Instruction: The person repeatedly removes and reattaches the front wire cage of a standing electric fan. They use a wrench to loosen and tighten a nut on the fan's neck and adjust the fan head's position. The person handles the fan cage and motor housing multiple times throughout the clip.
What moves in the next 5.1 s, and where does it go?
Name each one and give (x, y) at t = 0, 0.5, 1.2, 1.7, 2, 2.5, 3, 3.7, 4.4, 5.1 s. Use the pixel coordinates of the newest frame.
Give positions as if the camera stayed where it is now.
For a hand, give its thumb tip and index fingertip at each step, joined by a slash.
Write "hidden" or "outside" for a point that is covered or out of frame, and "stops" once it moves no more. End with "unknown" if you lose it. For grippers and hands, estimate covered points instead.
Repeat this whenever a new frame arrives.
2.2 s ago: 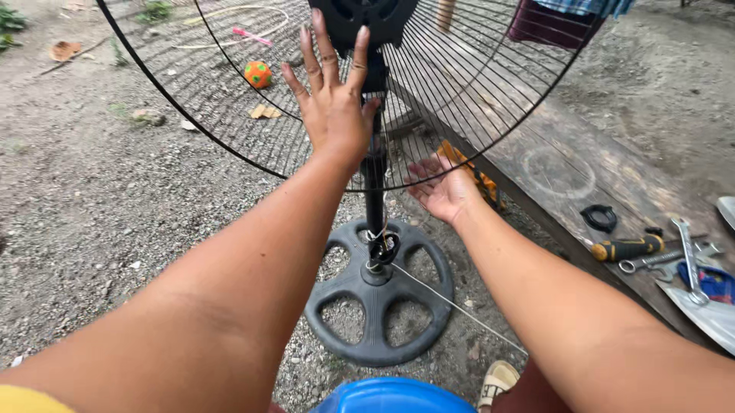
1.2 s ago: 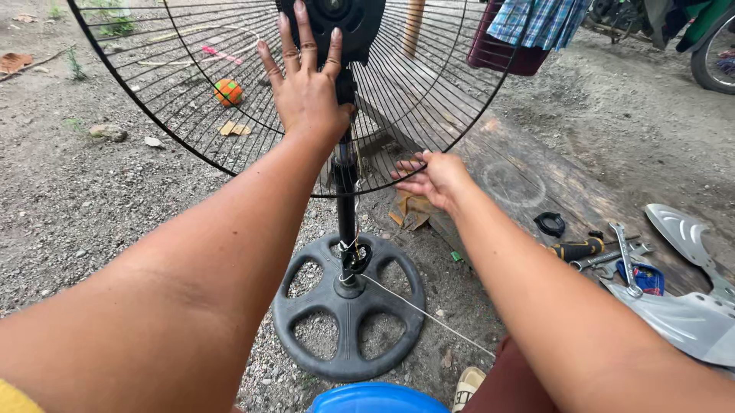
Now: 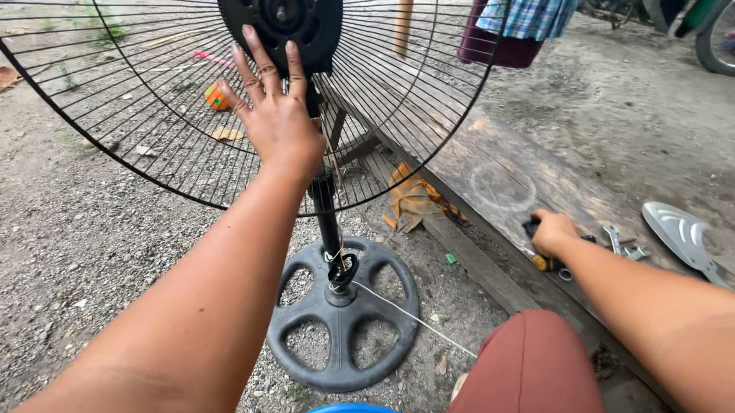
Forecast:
black plastic lock nut: (532, 227) (521, 213) (277, 6) (273, 8) outside (270, 18) (279, 15) (275, 3) (270, 9) (276, 3)
left hand: (315, 122)/(289, 43) (308, 122)/(297, 40) (306, 111)/(291, 48) (305, 120)/(290, 44) (306, 120)/(291, 47) (309, 124)/(292, 46) (305, 118)/(292, 46) (299, 110)/(296, 55) (301, 119)/(302, 59) (299, 120)/(297, 57)
right hand: (531, 237)/(534, 214) (515, 229)/(539, 205) (278, 53)/outside (272, 37)/outside outside/(314, 3) (283, 45)/outside outside/(308, 18) (256, 31)/outside (276, 34)/outside (258, 11)/outside

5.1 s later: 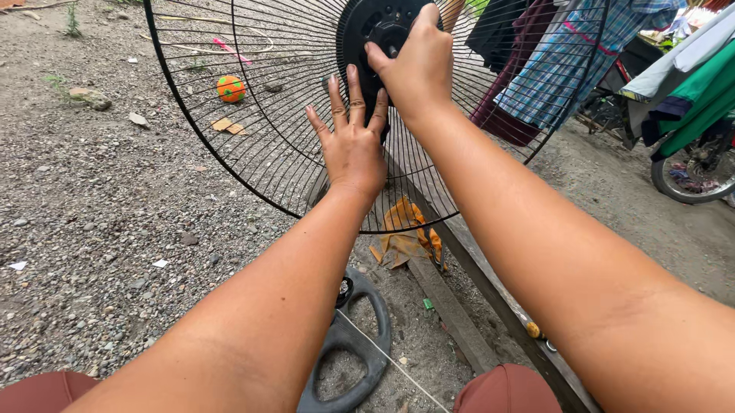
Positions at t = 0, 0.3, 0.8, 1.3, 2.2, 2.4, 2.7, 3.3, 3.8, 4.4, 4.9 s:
black wire fan cage: (386, 46) (388, 50) (388, 49) (386, 49) (387, 53) (386, 54) (391, 53) (394, 53) (390, 55) (388, 52) (395, 59)
black plastic lock nut: (392, 42) (392, 48) (396, 45) (393, 43) (393, 53) (392, 51) (397, 51) (405, 52) (392, 50) (393, 52) (402, 60)
left hand: (366, 141)/(385, 89) (371, 143)/(386, 89) (369, 147)/(388, 93) (368, 145)/(387, 91) (368, 145)/(385, 94) (368, 143)/(388, 91) (374, 151)/(388, 93) (221, 72)/(214, 95) (212, 86)/(230, 103) stops
right hand: (371, 43)/(417, 23) (375, 69)/(408, 32) (379, 69)/(405, 27) (370, 56)/(408, 4) (402, 78)/(388, 33) (375, 71)/(402, 20) (385, 76)/(400, 27) (372, 47)/(424, 34) (359, 49)/(440, 23) (378, 23)/(414, 43) (402, 44)/(438, 51)

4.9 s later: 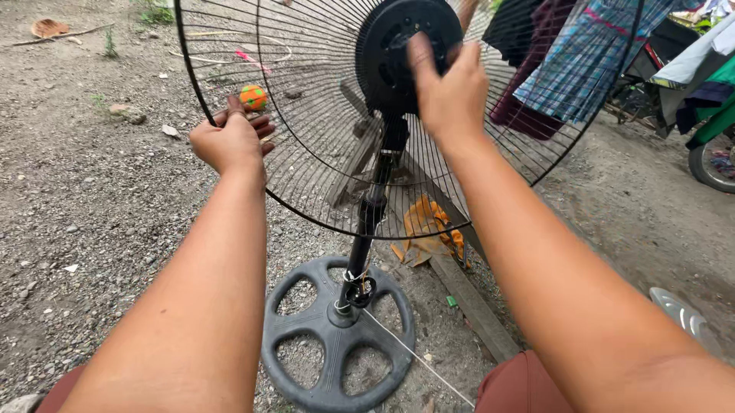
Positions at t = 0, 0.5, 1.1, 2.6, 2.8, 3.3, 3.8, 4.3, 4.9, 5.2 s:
black wire fan cage: (407, 55) (402, 50) (403, 47) (401, 52) (402, 53) (407, 47) (408, 52) (408, 48) (414, 65) (435, 72)
black plastic lock nut: (413, 55) (406, 45) (405, 47) (402, 50) (407, 48) (411, 51) (409, 64) (398, 61) (450, 134) (575, 219)
left hand: (233, 92)/(249, 107) (232, 91)/(251, 106) (270, 130)/(271, 135) (263, 136)/(269, 132) (263, 132)/(269, 129) (263, 137)/(268, 133) (266, 138)/(269, 137) (264, 140)/(268, 138) (247, 146)/(252, 145) (242, 149)/(249, 148)
right hand: (412, 39)/(448, 43) (386, 52)/(431, 60) (434, 28)/(381, 58) (385, 76)/(411, 29) (382, 62)/(426, 35) (439, 37)/(401, 74) (410, 88)/(381, 80) (407, 41)/(409, 50) (455, 122)/(451, 112) (586, 182)/(581, 185)

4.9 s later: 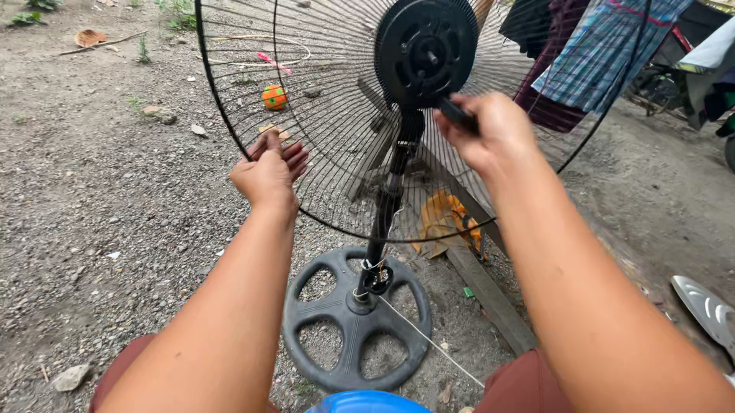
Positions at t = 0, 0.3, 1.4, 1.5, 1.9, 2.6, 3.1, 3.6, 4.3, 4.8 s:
black wire fan cage: (426, 53) (443, 56) (565, 190) (561, 196) (546, 193) (558, 200) (559, 193) stops
black plastic lock nut: (458, 115) (571, 186) (598, 268) (588, 270) (530, 269) (527, 228) stops
black fan stand with motor: (388, 197) (388, 197) (388, 197) (388, 197) (379, 195) (394, 208) (387, 219) (461, 238) (477, 242) (474, 241)
left hand: (270, 133)/(275, 133) (266, 134)/(272, 133) (459, 199)/(450, 214) (418, 218)/(398, 229) (400, 162)/(399, 147) (426, 170)/(392, 148) (423, 159)/(414, 146) (509, 199)/(517, 180) (509, 208)/(526, 191) (503, 212)/(523, 194)
right hand: (465, 106)/(462, 97) (596, 161)/(591, 164) (602, 253)/(589, 260) (593, 256)/(583, 263) (533, 251)/(532, 258) (554, 241)/(568, 240) (375, 195)/(386, 186) (448, 228)/(474, 219) (577, 310)/(571, 309) (538, 218)/(540, 204)

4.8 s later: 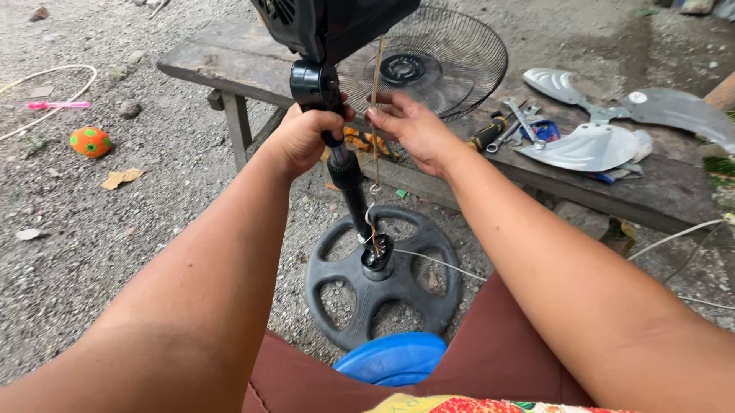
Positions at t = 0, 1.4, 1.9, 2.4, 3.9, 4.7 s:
black fan stand with motor: (343, 169) (325, 160) (298, 179) (290, 175) (301, 169) (309, 168)
left hand: (339, 129)/(345, 100) (322, 117)/(313, 85) (302, 85)/(286, 52) (284, 78)/(266, 44) unknown
right hand: (372, 114)/(368, 98) (369, 100)/(393, 71) outside outside outside outside

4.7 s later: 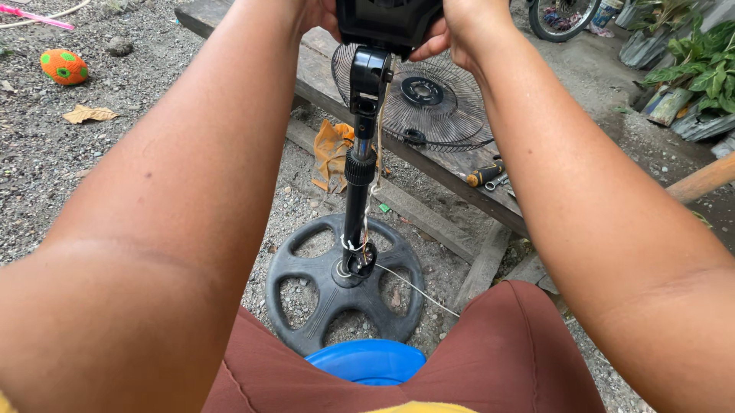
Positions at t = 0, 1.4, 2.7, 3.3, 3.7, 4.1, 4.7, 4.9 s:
black fan stand with motor: (359, 168) (346, 166) (362, 171) (371, 179) (366, 171) (370, 168) (368, 173) (362, 173)
large silver wrench: (532, 171) (532, 171) (532, 171) (527, 172) (519, 165) (524, 151) (421, 150) (396, 141)
left hand: (356, 2)/(355, 9) (340, 59)/(344, 64) (367, 131)/(354, 111) (392, 128)/(367, 125) (388, 119)/(374, 139) (392, 118)/(378, 139) (349, 40)/(381, 76) (360, 19)/(382, 49)
right hand: outside outside/(445, 16) (417, 129)/(414, 141) (528, 195)/(537, 195) (521, 188)/(535, 185) (546, 169)/(530, 177) (395, 205)/(394, 184) (377, 201)/(382, 175)

